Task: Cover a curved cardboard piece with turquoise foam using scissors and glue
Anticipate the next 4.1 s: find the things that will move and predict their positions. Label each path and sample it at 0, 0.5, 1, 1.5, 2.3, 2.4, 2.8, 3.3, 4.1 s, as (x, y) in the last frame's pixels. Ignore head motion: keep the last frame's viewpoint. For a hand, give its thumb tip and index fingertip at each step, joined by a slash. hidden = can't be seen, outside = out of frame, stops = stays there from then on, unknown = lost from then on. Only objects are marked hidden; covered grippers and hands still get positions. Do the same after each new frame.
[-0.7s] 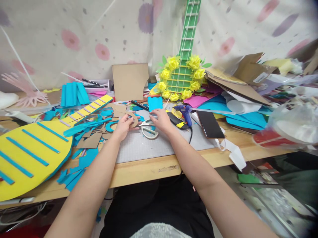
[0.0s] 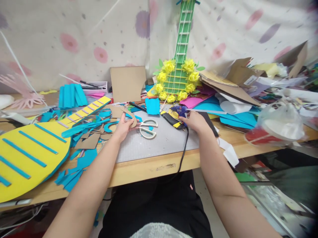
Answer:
curved brown cardboard piece: (133, 119) (135, 119) (138, 120) (134, 117) (136, 114) (136, 115) (134, 122) (126, 127) (127, 128)
blue hot glue gun: (181, 112) (185, 107) (181, 104) (153, 107) (150, 110) (150, 110) (154, 110) (154, 114) (154, 113)
left hand: (135, 119)/(132, 110) (135, 117)/(135, 115) (138, 121)/(138, 115) (133, 120)/(133, 110) (130, 114)/(129, 113) (132, 115)/(131, 113) (131, 114)/(132, 113) (132, 119)/(135, 119) (133, 120)/(136, 120)
right hand: (180, 118)/(186, 117) (182, 112)/(183, 112) (178, 106)/(178, 109) (148, 111)/(149, 113) (141, 120)/(146, 117) (141, 121)/(146, 118) (147, 113)/(150, 116) (150, 114)/(153, 123) (150, 114)/(154, 123)

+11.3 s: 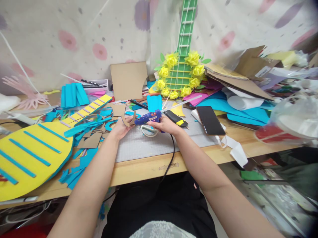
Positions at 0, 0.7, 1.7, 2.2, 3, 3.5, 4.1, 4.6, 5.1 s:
left hand: (134, 116)/(136, 117) (135, 116)/(134, 118) (136, 119)/(135, 118) (137, 119)/(136, 120) (138, 123)/(138, 119) (136, 117)/(137, 118) stops
right hand: (148, 124)/(149, 124) (147, 122)/(154, 127) (149, 118)/(155, 124) (149, 117)/(156, 124) (149, 119)/(155, 125) (147, 121)/(156, 126) (147, 123)/(151, 126) (148, 123)/(152, 125) (149, 122)/(154, 124)

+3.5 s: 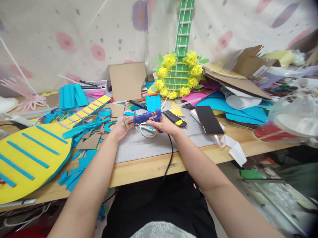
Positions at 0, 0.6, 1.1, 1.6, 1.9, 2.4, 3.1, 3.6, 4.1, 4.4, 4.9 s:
blue hot glue gun: (149, 117) (149, 118) (149, 118) (150, 116) (151, 116) (151, 115) (153, 113) (155, 112) (157, 111) (176, 102) (183, 109)
left hand: (135, 118)/(135, 119) (135, 118)/(136, 118) (135, 118)/(135, 118) (134, 118)/(135, 118) (135, 118)/(135, 118) (135, 118)/(134, 119) (135, 118)/(136, 120) (135, 118)/(136, 120) (135, 119)/(137, 119) (129, 115)/(132, 113) (124, 111)/(125, 110)
right hand: (146, 122)/(154, 127) (146, 124)/(150, 126) (147, 123)/(151, 125) (147, 122)/(153, 124) (148, 121)/(154, 124) (148, 119)/(156, 124) (149, 117)/(157, 122) (151, 115)/(156, 121) (152, 114)/(157, 120) (170, 105)/(172, 108) (179, 115)/(187, 111)

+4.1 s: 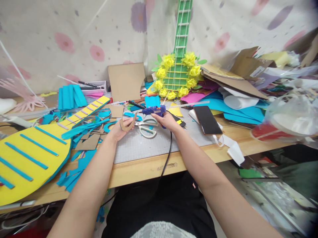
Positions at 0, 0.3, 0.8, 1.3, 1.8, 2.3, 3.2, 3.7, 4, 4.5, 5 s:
curved brown cardboard piece: (127, 128) (124, 127) (125, 123) (128, 123) (131, 120) hidden hidden hidden hidden hidden hidden
blue hot glue gun: (156, 111) (175, 102) (182, 109) stops
turquoise foam sheet: (152, 102) (152, 102) (152, 102) (149, 102) (140, 109) (134, 114) (133, 115) (135, 114) stops
left hand: (134, 119)/(136, 119) (128, 115)/(131, 113) (123, 112)/(124, 110) (126, 113)/(126, 111) (131, 114)/(132, 113) (131, 114)/(131, 114) (132, 115)/(131, 115) (132, 113)/(129, 115) (134, 113)/(133, 112) (137, 118)/(132, 113) (138, 117)/(135, 113)
right hand: (151, 114)/(156, 120) (169, 105)/(170, 108) (178, 115)/(186, 111) (145, 114)/(149, 108) (150, 111)/(154, 112) (142, 119)/(146, 120) (141, 125)/(145, 124) (142, 119)/(148, 117) (147, 115)/(152, 113) (145, 115)/(151, 111) (145, 117)/(150, 112)

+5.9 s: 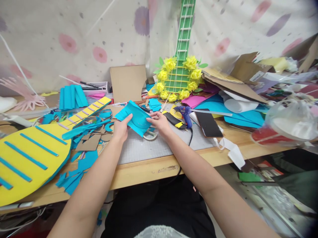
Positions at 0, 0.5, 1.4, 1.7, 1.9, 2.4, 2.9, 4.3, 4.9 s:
white-handled scissors: (150, 134) (150, 134) (150, 134) (150, 134) (150, 134) (150, 134) (150, 134) (154, 117) (155, 110)
turquoise foam sheet: (135, 118) (134, 119) (138, 116) (135, 115) (135, 115) (133, 113) (133, 113) (108, 105) (117, 107)
left hand: (134, 114)/(130, 113) (132, 114)/(128, 114) (139, 119)/(136, 118) (137, 119)/(134, 118) (139, 120)/(135, 118) (142, 121)/(137, 116) (142, 121)/(136, 116) (120, 113)/(115, 109) (126, 116)/(121, 113)
right hand: (146, 119)/(151, 117) (144, 122)/(148, 119) (148, 115)/(151, 116) (145, 119)/(148, 117) (146, 119)/(150, 116) (142, 122)/(150, 114) (143, 120)/(150, 113) (154, 122)/(156, 117) (152, 111)/(153, 114)

